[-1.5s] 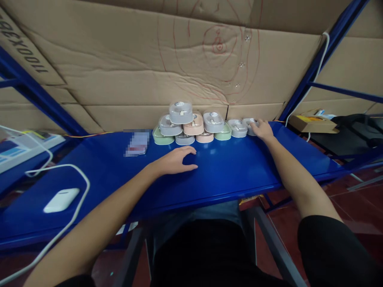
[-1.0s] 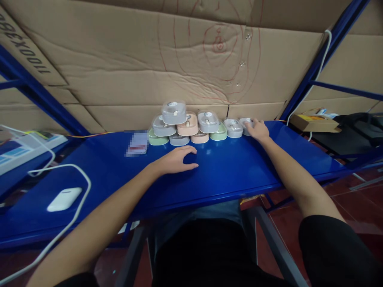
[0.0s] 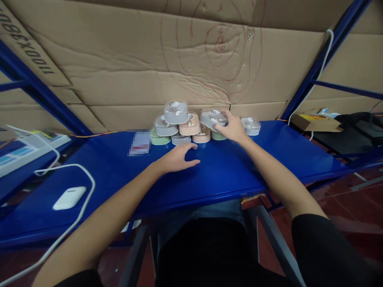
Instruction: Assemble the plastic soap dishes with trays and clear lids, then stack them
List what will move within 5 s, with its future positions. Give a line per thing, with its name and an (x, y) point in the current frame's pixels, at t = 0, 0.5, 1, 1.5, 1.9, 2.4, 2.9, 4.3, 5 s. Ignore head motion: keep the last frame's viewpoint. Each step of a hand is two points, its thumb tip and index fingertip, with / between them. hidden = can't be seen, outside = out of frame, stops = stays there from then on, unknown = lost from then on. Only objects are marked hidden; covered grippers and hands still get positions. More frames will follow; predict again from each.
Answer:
gray soap dish: (214, 120) (202, 155) (198, 155) (193, 155) (194, 153) (204, 165) (203, 171) (199, 172) (202, 152)
clear lid: (214, 116) (203, 151) (222, 138) (218, 148) (230, 146) (230, 146) (222, 148) (200, 167) (203, 148)
cream soap dish tray: hidden (202, 159) (197, 157) (191, 157) (198, 156) (186, 153) (188, 151) (187, 151) hidden
left hand: (200, 161)/(198, 149) (200, 167)/(198, 144) (193, 167)/(194, 142) (189, 169)/(192, 144) (194, 168)/(196, 137) (187, 166)/(188, 139) (187, 163)/(187, 141) (186, 164)/(187, 142) (194, 170)/(198, 141)
right hand: (215, 126)/(218, 113) (214, 166)/(200, 145) (217, 153)/(212, 133) (212, 164)/(206, 138) (196, 170)/(191, 143) (210, 180)/(197, 150) (216, 155)/(216, 143) (203, 183)/(193, 159) (206, 171)/(196, 138)

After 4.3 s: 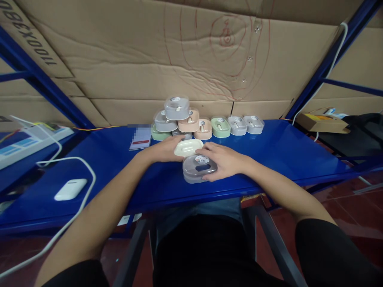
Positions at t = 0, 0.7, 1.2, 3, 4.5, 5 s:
gray soap dish: (199, 169) (203, 149) (197, 151) hidden (268, 124) (268, 124)
clear lid: (200, 164) (204, 144) (198, 148) hidden (268, 120) (268, 120)
gray soap dish: (177, 109) (177, 109) (177, 109) (177, 109) hidden (206, 145)
clear lid: (177, 103) (177, 103) (177, 103) (177, 103) hidden (207, 139)
left hand: (187, 161)/(189, 139) (194, 166)/(199, 138) (193, 165)/(197, 139) (197, 165)/(198, 152) unknown
right hand: (202, 180)/(193, 155) (206, 168)/(197, 134) (198, 167)/(194, 137) unknown

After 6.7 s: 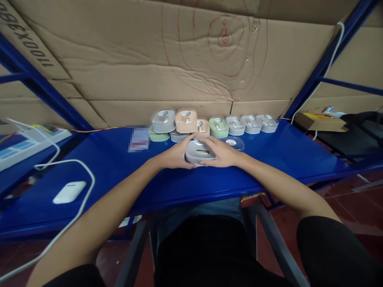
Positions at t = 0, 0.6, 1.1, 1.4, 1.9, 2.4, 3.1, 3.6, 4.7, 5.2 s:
gray soap dish: (267, 124) (267, 124) (267, 124) (267, 124) (267, 124) (267, 124) (267, 124) (267, 124) (205, 153) (205, 154)
gray soap dish: (198, 151) (204, 168) (207, 168) (207, 168) (203, 167) (199, 169) (196, 170) (204, 169) (205, 153) (205, 154)
clear lid: (233, 144) (233, 144) (225, 144) (220, 147) (204, 163) (200, 165) (196, 166) (204, 165) (206, 149) (206, 149)
cream soap dish tray: (202, 154) (192, 147) (194, 147) (194, 147) (192, 147) (193, 148) (193, 147) (194, 148) (208, 157) (207, 156)
left hand: (197, 168)/(199, 135) (193, 160)/(192, 139) (192, 160)/(193, 143) (193, 159)/(193, 145) (193, 160)/(193, 145) (191, 160)/(192, 146) (190, 161)/(193, 140) (193, 160)/(193, 141) (203, 167)/(202, 144) (200, 167)/(199, 148)
right hand: (200, 166)/(195, 141) (209, 183)/(196, 152) (229, 155)/(224, 136) (214, 162)/(207, 138) (206, 179)/(199, 153) (203, 181)/(195, 155) (198, 182)/(194, 155) (210, 183)/(192, 155) (212, 170)/(202, 143) (214, 169)/(201, 141)

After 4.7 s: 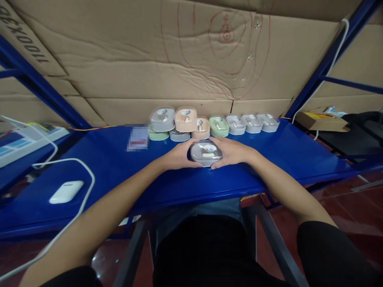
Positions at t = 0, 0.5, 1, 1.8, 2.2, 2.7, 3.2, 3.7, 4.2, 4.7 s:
gray soap dish: (205, 153) (205, 154) (265, 102) (263, 113) stops
gray soap dish: (205, 153) (205, 154) (265, 102) (263, 113) stops
clear lid: (206, 149) (206, 149) (266, 99) (263, 109) stops
peach soap dish: (186, 120) (186, 120) (186, 120) (186, 120) (181, 119) (197, 119) (200, 153) (196, 151) stops
clear lid: (186, 115) (186, 115) (186, 115) (186, 115) (191, 115) (197, 115) (200, 150) (221, 135) (219, 146) (233, 146)
cream soap dish tray: hidden hidden hidden hidden hidden hidden (201, 156) (195, 153) (191, 153) (198, 151)
left hand: (203, 167)/(201, 143) (199, 167)/(199, 148) (196, 161)/(195, 148) (196, 162)/(196, 150) (197, 163)/(196, 151) (197, 162)/(196, 148) (196, 167)/(198, 141) (192, 165)/(193, 145) (189, 164)/(192, 141) (193, 164)/(196, 134)
right hand: (211, 170)/(202, 142) (213, 169)/(201, 141) (258, 111)/(276, 96) (255, 107)/(269, 97) (169, 130)/(181, 107) (194, 127)/(198, 112) (207, 170)/(196, 141) (217, 150)/(214, 127) (212, 162)/(208, 132) (196, 167)/(193, 140)

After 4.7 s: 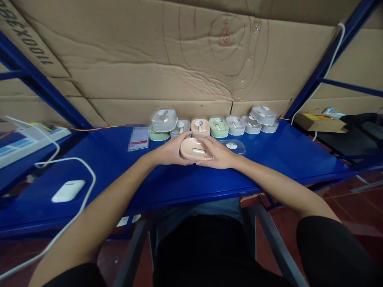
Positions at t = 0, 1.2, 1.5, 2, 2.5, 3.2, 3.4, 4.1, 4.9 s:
peach soap dish: (194, 150) (201, 171) (199, 170) (197, 171) (195, 171) (203, 145) (207, 149) (204, 154) (242, 107)
clear lid: (233, 147) (222, 143) (200, 163) (198, 166) (196, 166) (205, 141) (207, 144) (205, 150) (244, 103)
cream soap dish tray: (198, 151) (192, 148) (189, 147) (190, 147) (189, 147) (202, 159) (205, 162) (206, 157) hidden
left hand: (193, 164)/(196, 134) (190, 160)/(189, 135) (190, 160)/(192, 138) stops
right hand: (196, 167)/(193, 140) (226, 155)/(219, 137) (208, 177)/(195, 151) (204, 183)/(191, 158) (200, 182)/(190, 158) (205, 167)/(200, 132) (207, 163)/(203, 134) unknown

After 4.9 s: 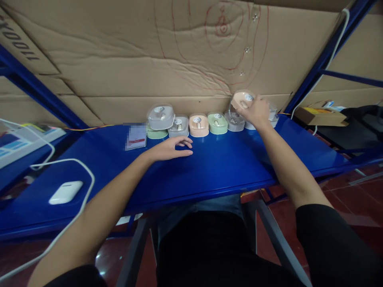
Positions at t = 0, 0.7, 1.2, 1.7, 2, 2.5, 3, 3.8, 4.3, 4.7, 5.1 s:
peach soap dish: (242, 102) (242, 110) (241, 110) (252, 112) (247, 111) stops
clear lid: (244, 98) (242, 106) (241, 105) (251, 107) (247, 107) stops
gray soap dish: (161, 118) (161, 118) (162, 116) (162, 116) (167, 118) (205, 148) (201, 149) (200, 151) (204, 167) stops
clear lid: (161, 112) (161, 112) (162, 111) (162, 111) (167, 113) (207, 144) (230, 138) (235, 143) (235, 143) (230, 143) (224, 140)
cream soap dish tray: hidden hidden hidden hidden hidden (207, 151) (201, 150) (203, 154) (193, 145) stops
left hand: (193, 154)/(193, 145) (193, 149)/(191, 141) (171, 124)/(143, 106) (176, 122)/(150, 110) (173, 129)/(153, 110) (200, 162)/(200, 130) (195, 165)/(200, 136) (197, 167)/(202, 133) (191, 159)/(191, 131) stops
right hand: (238, 110)/(253, 100) (238, 111)/(248, 106) (237, 107)/(243, 103) (226, 114)/(230, 110) (226, 116)/(229, 111) (212, 162)/(198, 135) (234, 152)/(227, 134) (199, 168)/(193, 143) (209, 181)/(194, 152) (221, 153)/(220, 137) (222, 157)/(213, 134)

